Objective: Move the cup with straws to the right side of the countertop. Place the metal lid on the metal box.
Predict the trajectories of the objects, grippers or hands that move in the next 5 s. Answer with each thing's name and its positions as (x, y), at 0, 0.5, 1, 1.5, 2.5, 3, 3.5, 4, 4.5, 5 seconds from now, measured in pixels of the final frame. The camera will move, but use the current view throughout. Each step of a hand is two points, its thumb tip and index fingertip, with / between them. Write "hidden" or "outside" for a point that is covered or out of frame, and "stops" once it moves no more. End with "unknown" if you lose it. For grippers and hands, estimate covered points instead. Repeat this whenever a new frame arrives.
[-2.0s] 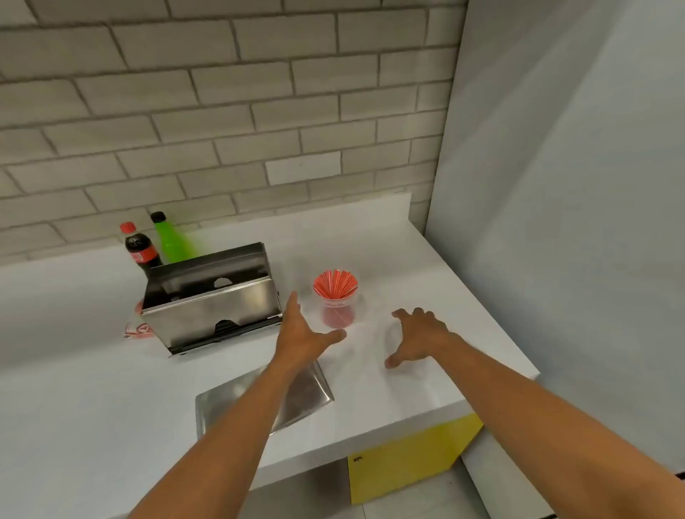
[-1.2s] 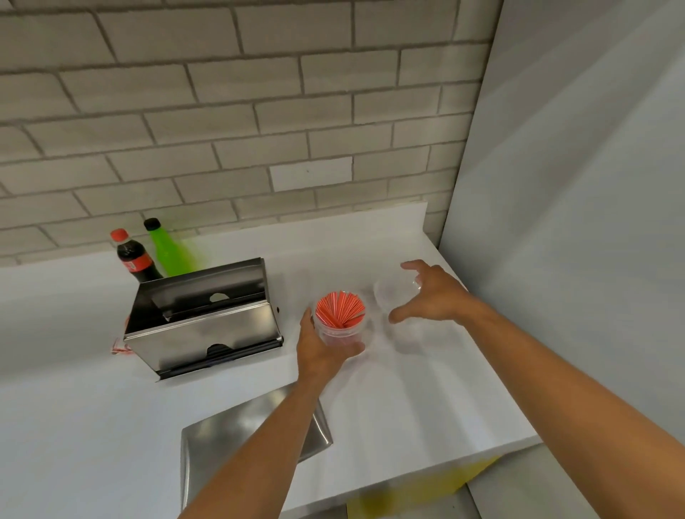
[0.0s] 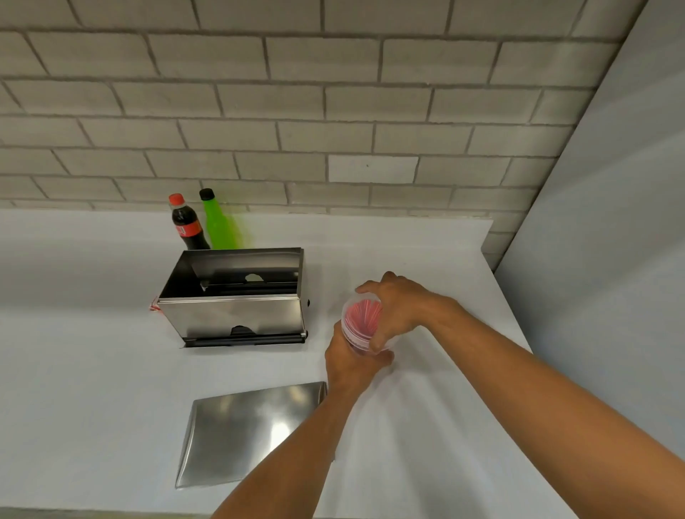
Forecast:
left hand: (398, 358)/(358, 321) (398, 357)/(358, 320) (395, 357)/(354, 317) (393, 359)/(358, 321) (395, 358)/(356, 321) (399, 358)/(355, 319) (393, 370)/(341, 319) (264, 409)/(246, 373) (221, 439)/(183, 419) (200, 426)/(188, 449)
right hand: (373, 352)/(358, 289) (380, 356)/(348, 297) (389, 354)/(348, 300) (361, 354)/(367, 304) (377, 361)/(354, 304) (385, 363)/(349, 303) (379, 373)/(333, 299) (320, 449)/(280, 373) (307, 483)/(280, 384) (304, 484)/(292, 383)

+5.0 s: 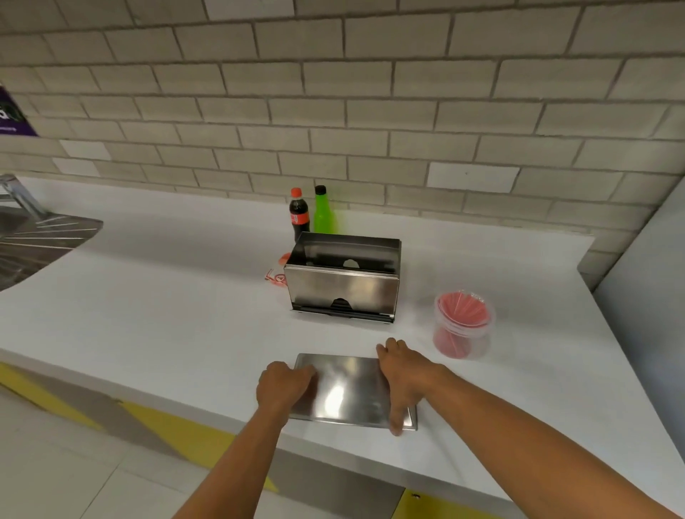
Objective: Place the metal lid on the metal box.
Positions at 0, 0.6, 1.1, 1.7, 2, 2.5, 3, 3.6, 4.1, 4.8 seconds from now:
flat metal lid: (349, 391) (350, 389) (345, 390) (328, 337) (328, 279) (339, 248) (341, 253) (348, 252) (350, 258) (350, 258)
left hand: (307, 371)/(297, 387) (315, 370)/(298, 365) (311, 378)/(301, 369) (288, 321)/(279, 300) (291, 264)/(287, 254) (303, 231)/(299, 231) (309, 236)/(303, 240) (311, 243)/(292, 245) (350, 305)/(325, 266) (466, 310)/(400, 214)
right hand: (393, 435)/(383, 354) (390, 437)/(384, 356) (394, 444)/(389, 369) (377, 389)/(380, 294) (379, 326)/(376, 241) (378, 285)/(376, 224) (377, 283)/(379, 238) (384, 290)/(394, 237) (415, 348)/(446, 279) (535, 378)/(616, 243)

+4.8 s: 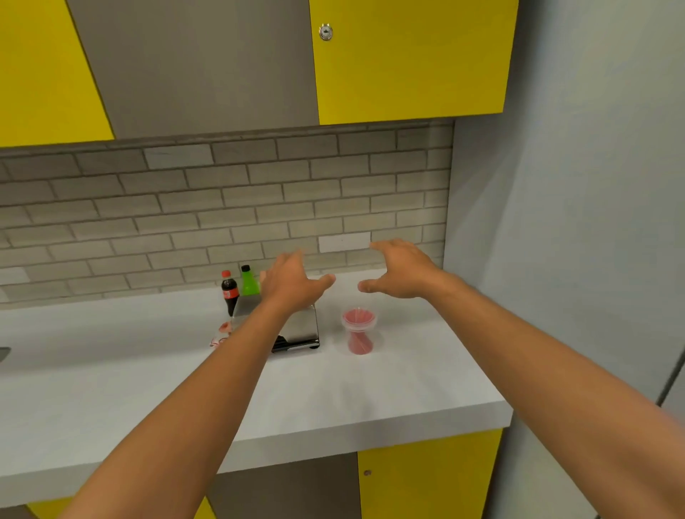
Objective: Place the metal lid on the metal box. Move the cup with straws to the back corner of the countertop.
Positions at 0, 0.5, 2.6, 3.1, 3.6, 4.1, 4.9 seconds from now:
clear plastic cup with red straws: (360, 331) (360, 331) (360, 331) (360, 331) (359, 327) (365, 306) (373, 287)
clear plastic cup lid: (360, 318) (360, 318) (360, 318) (360, 318) (359, 315) (365, 296) (373, 277)
left hand: (334, 273)/(302, 248) (338, 228)/(293, 184) unknown
right hand: (359, 285)/(373, 240) (367, 223)/(382, 175) unknown

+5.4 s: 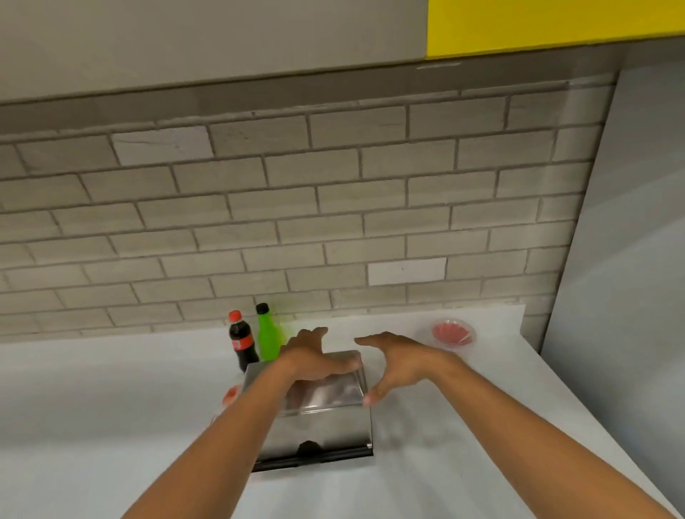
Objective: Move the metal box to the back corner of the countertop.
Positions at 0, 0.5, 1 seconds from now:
flat metal lid: (308, 383) (299, 385) (320, 372)
stainless steel box: (310, 417) (305, 417) (328, 404)
left hand: (363, 362)/(325, 327) (281, 457)/(270, 371) (291, 410)/(304, 358)
right hand: (365, 404)/(356, 335) (320, 447)/(315, 370) (357, 391)/(337, 361)

